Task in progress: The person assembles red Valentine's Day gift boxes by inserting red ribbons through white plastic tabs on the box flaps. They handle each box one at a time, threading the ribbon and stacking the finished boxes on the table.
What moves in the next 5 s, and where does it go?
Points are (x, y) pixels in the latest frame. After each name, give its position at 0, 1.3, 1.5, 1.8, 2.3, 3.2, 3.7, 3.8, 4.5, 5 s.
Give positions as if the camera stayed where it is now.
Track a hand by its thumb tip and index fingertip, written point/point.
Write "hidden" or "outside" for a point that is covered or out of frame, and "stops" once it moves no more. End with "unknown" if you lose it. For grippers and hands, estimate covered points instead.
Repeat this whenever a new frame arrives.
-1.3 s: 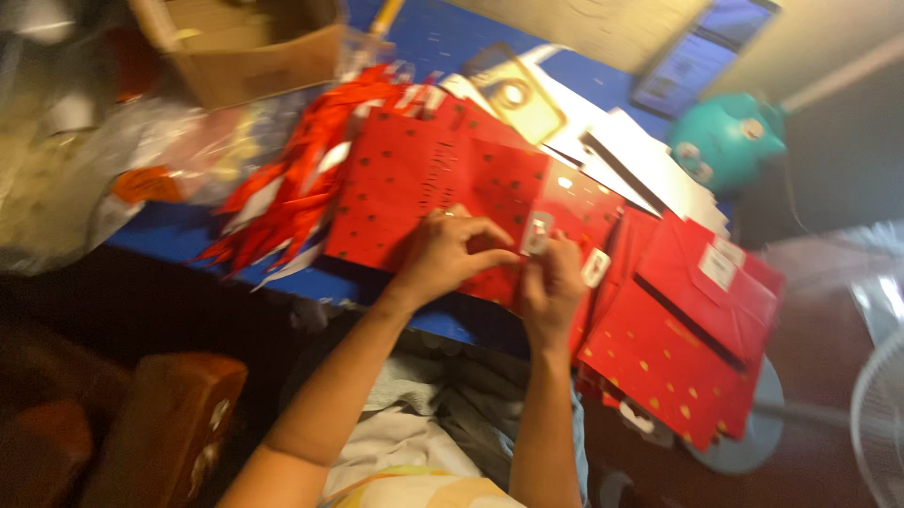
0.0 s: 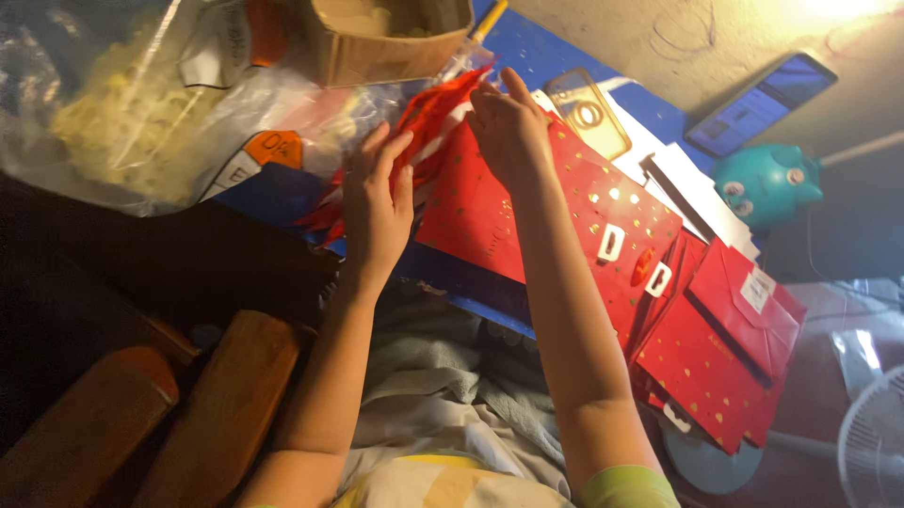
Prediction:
red gift bag with gold hearts and ribbon handle: (511, 212) (555, 221) (551, 220) (542, 222) (539, 219) (538, 224) (534, 221) (535, 221) stops
left hand: (409, 164)/(406, 132) (600, 242)/(623, 222) (596, 240)/(605, 231) (618, 225)/(599, 227) (614, 247)/(596, 241) (603, 220)/(593, 217) (600, 228)/(587, 229) (598, 228)/(589, 232) (585, 227)/(580, 236) (581, 227)/(572, 236)
right hand: (482, 73)/(492, 35) (626, 277)/(654, 253) (640, 274)/(662, 250) (641, 262)/(659, 240) (631, 258)/(627, 237) (642, 247)/(637, 225) (605, 242)/(605, 224) (605, 243)/(608, 223) (575, 233)/(582, 215) (592, 221)/(592, 223)

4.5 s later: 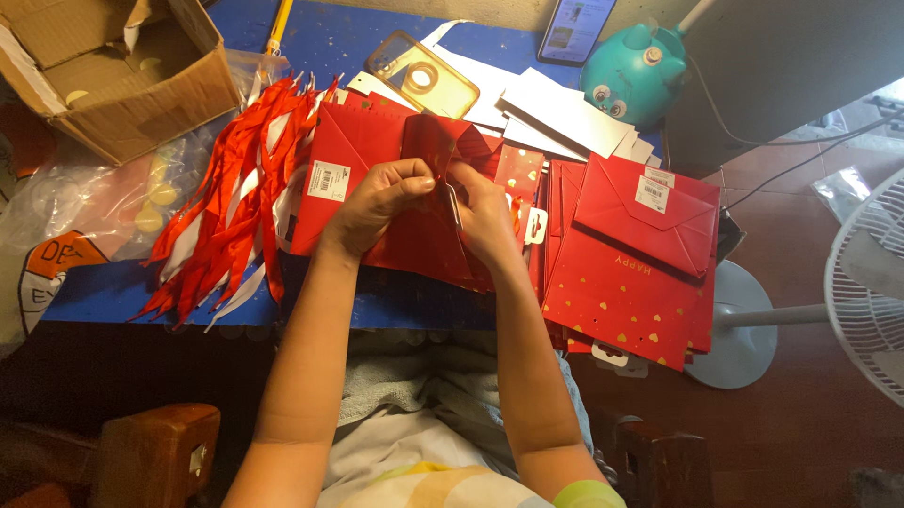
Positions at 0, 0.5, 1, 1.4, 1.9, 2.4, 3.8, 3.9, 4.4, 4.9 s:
red gift bag with gold hearts and ribbon handle: (394, 193) (393, 195) (396, 188) (415, 202) (395, 219) (385, 219) (374, 205) (373, 203) (386, 208) (383, 209)
left hand: (428, 181)/(430, 191) (422, 182)/(421, 195) (449, 189)/(451, 195) (445, 197)/(442, 202) (422, 171)/(410, 153) (417, 148)/(413, 130) (482, 124)/(477, 127) (483, 121)/(479, 114) (451, 177)/(452, 165) (471, 206)/(456, 192)
right hand: (437, 189)/(442, 167) (455, 169)/(455, 171) (483, 169)/(472, 140) (470, 180)/(474, 184) (466, 198)/(460, 196) (445, 223)/(439, 212) (440, 184)/(438, 156) (442, 183)/(439, 167) (496, 198)/(491, 170) (478, 208)/(487, 171)

